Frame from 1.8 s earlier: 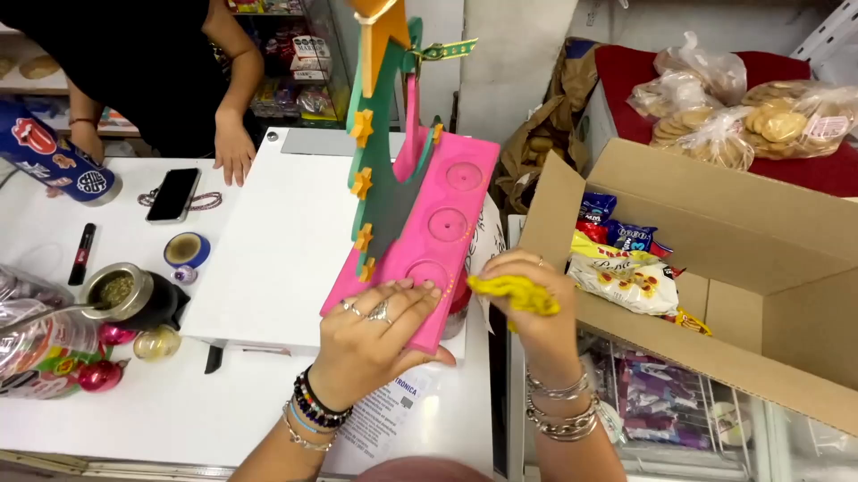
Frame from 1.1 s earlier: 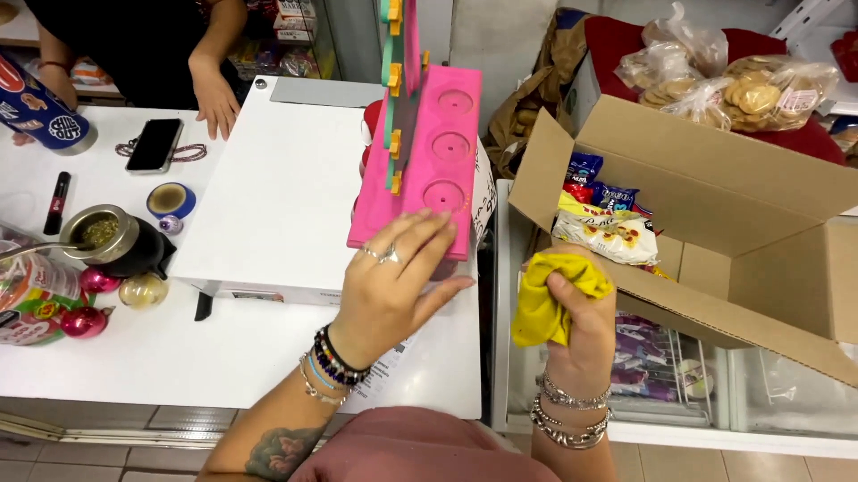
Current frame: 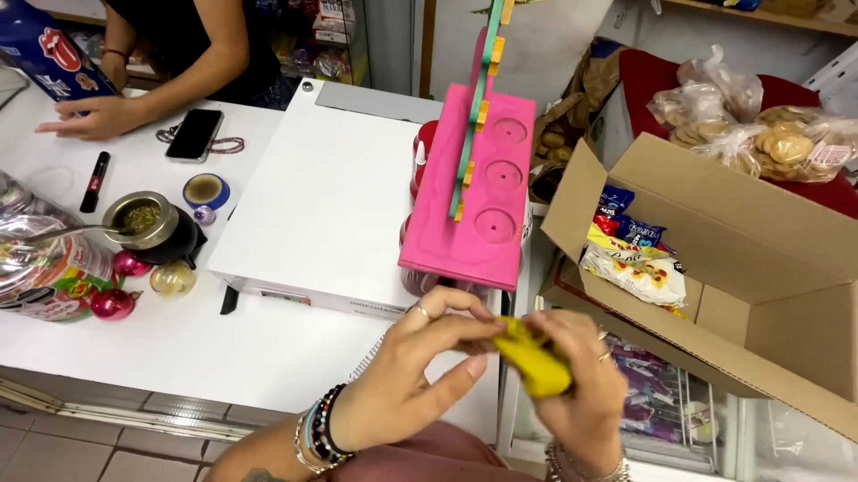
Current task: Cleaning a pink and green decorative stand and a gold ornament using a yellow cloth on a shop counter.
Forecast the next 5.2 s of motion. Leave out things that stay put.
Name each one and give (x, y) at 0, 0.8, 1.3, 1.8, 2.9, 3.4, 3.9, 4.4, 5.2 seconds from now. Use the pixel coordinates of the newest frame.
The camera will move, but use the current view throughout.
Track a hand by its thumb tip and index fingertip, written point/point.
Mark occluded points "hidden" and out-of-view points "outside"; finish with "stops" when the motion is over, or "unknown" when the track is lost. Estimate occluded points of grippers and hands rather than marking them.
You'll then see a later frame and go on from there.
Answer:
yellow cloth: (535, 359) (527, 116) (522, 113) (537, 117) (512, 108) (524, 114) (576, 302) (529, 364) (605, 147)
pink and green Christmas tree stand: (469, 167) (482, 158) (487, 156) (487, 156) (479, 158) stops
left hand: (478, 357)/(504, 328) (523, 289)/(495, 230) (527, 283)/(494, 233) (531, 288)/(494, 233) (525, 286)/(496, 236) (522, 297)/(494, 243) (516, 311)/(493, 248) (493, 373)/(473, 362) (530, 274)/(520, 237)
right hand: (516, 357)/(534, 319) (535, 124)/(536, 123) (538, 122)/(538, 121) (520, 138)/(510, 126) (512, 120)/(527, 111) (517, 131)/(527, 125) (605, 269)/(574, 248) (552, 368)/(514, 342) (589, 158)/(607, 140)

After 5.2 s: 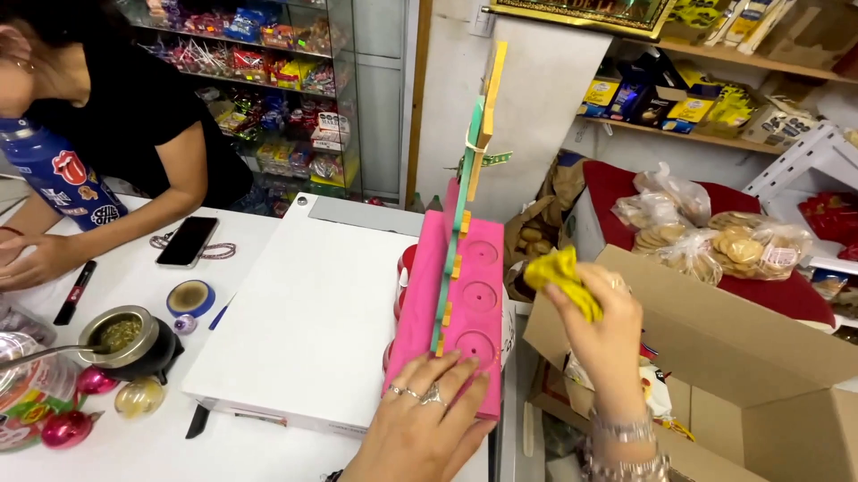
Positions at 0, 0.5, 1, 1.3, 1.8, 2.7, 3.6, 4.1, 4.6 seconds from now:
yellow cloth: (562, 280) hidden hidden hidden (469, 369) (420, 365) (379, 354) (289, 383) (360, 429)
pink and green Christmas tree stand: (453, 278) (461, 276) (463, 275) (457, 276) (460, 271) (459, 279) (429, 279) (457, 281) (461, 285)
left hand: (498, 413)/(486, 377) (486, 409)/(456, 361) (477, 409)/(446, 369) (470, 420)/(428, 359) (465, 399)/(414, 337) (404, 401)/(386, 339) (352, 384)/(360, 329) (258, 332)/(274, 331) (330, 431)/(323, 391)
right hand: (548, 290)/(563, 273) (493, 234)/(489, 235) (488, 278)/(496, 280) (498, 297)/(501, 309) (460, 414)/(418, 385) (425, 399)/(395, 355) (400, 389)/(366, 353) (440, 318)/(459, 339) outside/(405, 432)

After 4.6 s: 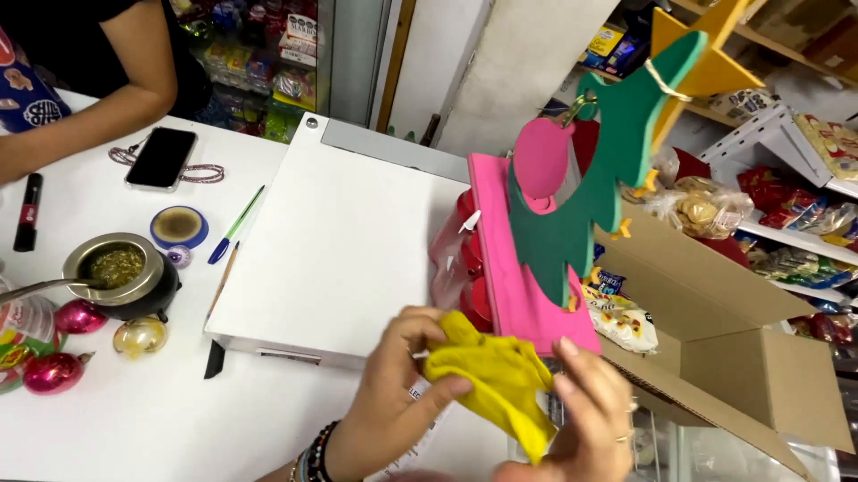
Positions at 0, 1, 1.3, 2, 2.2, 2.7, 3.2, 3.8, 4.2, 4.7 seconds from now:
yellow cloth: (499, 375) (572, 391) (600, 423) (559, 445) (549, 461) (609, 428) (622, 277) (609, 276) (603, 275) (602, 272)
left hand: (466, 377)/(446, 338) (550, 362)/(588, 342) (634, 428)/(618, 375) (535, 432)/(562, 391) (598, 481)/(595, 466) (599, 375)/(632, 341) (642, 182)/(613, 205) (635, 199)/(612, 217) (628, 181)/(611, 206) (621, 192)/(612, 218)
right hand: (500, 481)/(559, 378) (598, 380)/(595, 365) (622, 390)/(620, 375) (596, 437)/(612, 442) (539, 460)/(570, 400) (627, 388)/(608, 382) (641, 194)/(639, 213) (616, 195)/(622, 202) (617, 186)/(620, 198) (627, 193)/(629, 205)

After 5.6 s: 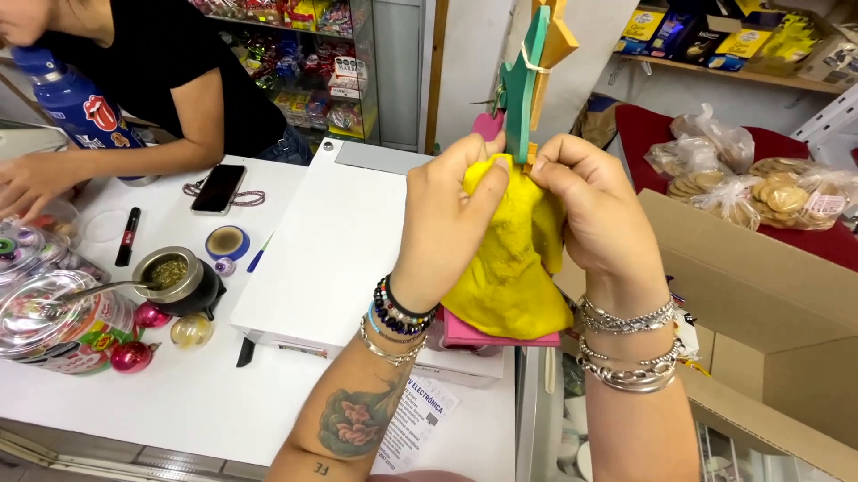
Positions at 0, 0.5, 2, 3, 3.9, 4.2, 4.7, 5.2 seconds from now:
yellow cloth: (509, 252) (508, 250) (488, 306) (496, 319) (491, 261) (492, 258) (489, 265) (485, 271)
left hand: (498, 157)/(499, 187) (492, 160)/(487, 193) (471, 269)/(486, 259) (462, 271)/(470, 254) (476, 205)/(510, 172) (487, 190)/(498, 181) (489, 210)/(512, 185) (481, 206)/(504, 175)
right hand: (538, 166)/(536, 178) (536, 162)/(533, 175) (535, 276)/(535, 262) (544, 265)/(560, 235) (485, 262)/(514, 241) (485, 260)/(510, 240) (494, 264)/(507, 245) (491, 269)/(507, 251)

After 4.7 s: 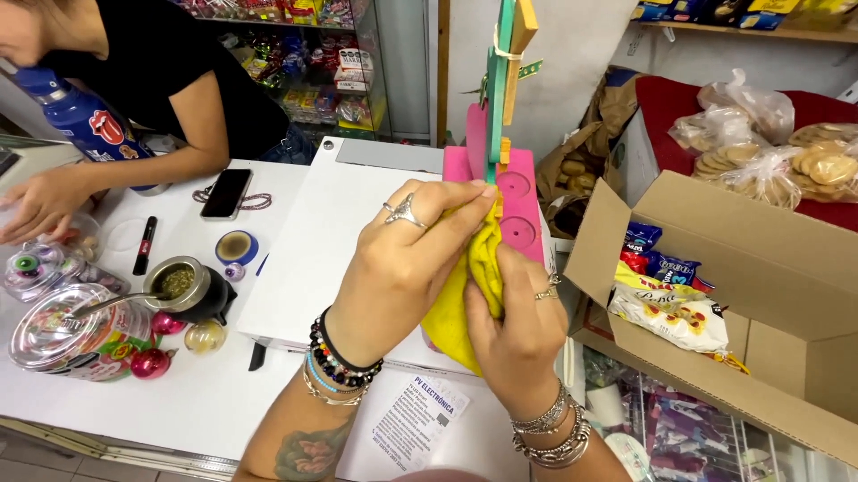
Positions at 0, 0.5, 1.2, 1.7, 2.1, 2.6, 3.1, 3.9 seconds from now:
yellow cloth: (475, 278) (472, 283) (447, 315) (479, 348) (461, 361) (482, 313) (477, 293) (483, 305)
left hand: (468, 222)/(491, 193) (461, 216)/(481, 183) (373, 316)/(388, 343) (360, 345)/(379, 352) (387, 371)/(386, 346) (459, 239)/(438, 256) (451, 236)/(438, 250) (475, 238)/(472, 245)
right hand: (484, 273)/(498, 253) (483, 277)/(498, 259) (510, 294)/(520, 291) (529, 358)/(594, 300) (511, 365)/(535, 355) (486, 251)/(502, 242) (498, 251)/(511, 251) (495, 242)/(492, 225)

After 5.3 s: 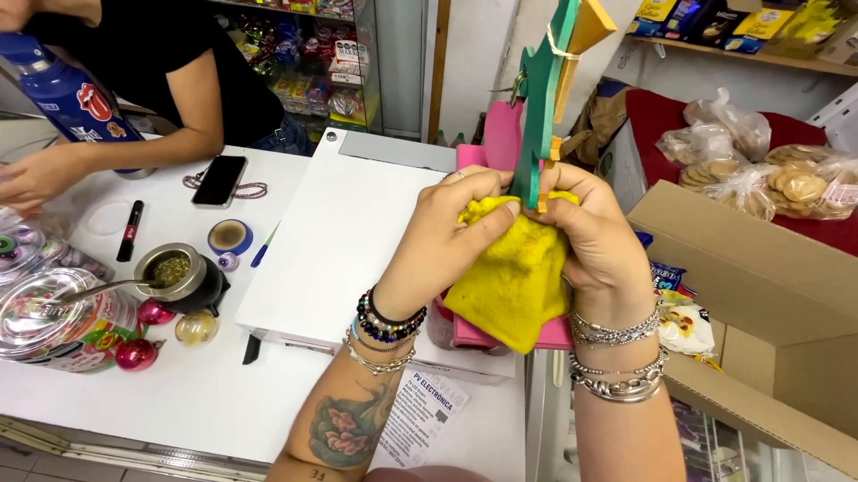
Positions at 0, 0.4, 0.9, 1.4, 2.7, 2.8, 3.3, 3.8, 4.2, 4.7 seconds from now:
yellow cloth: (513, 270) (518, 287) (511, 308) (510, 313) (490, 367) (481, 379) (440, 453) (489, 398) (502, 326) (486, 290)
pink and green Christmas tree stand: (523, 177) (523, 177) (523, 177) (523, 177) (523, 177) (523, 177) (523, 177) (523, 177) (523, 177) (500, 209)
left hand: (517, 205)/(490, 226) (511, 231)/(488, 248) (498, 272)/(483, 256) (497, 291)/(479, 258) (443, 348)/(430, 313) (435, 350)/(430, 333) (438, 439)/(432, 456) (474, 389)/(488, 370) (499, 258)/(490, 191) (501, 257)/(498, 185)
right hand: (529, 206)/(539, 198) (537, 223)/(544, 212) (523, 269)/(541, 260) (527, 271)/(567, 250) (532, 391)/(525, 404) (520, 423)/(499, 427) (472, 446)/(467, 422) (491, 409)/(508, 408) (508, 323)/(514, 302) (497, 292)/(505, 266)

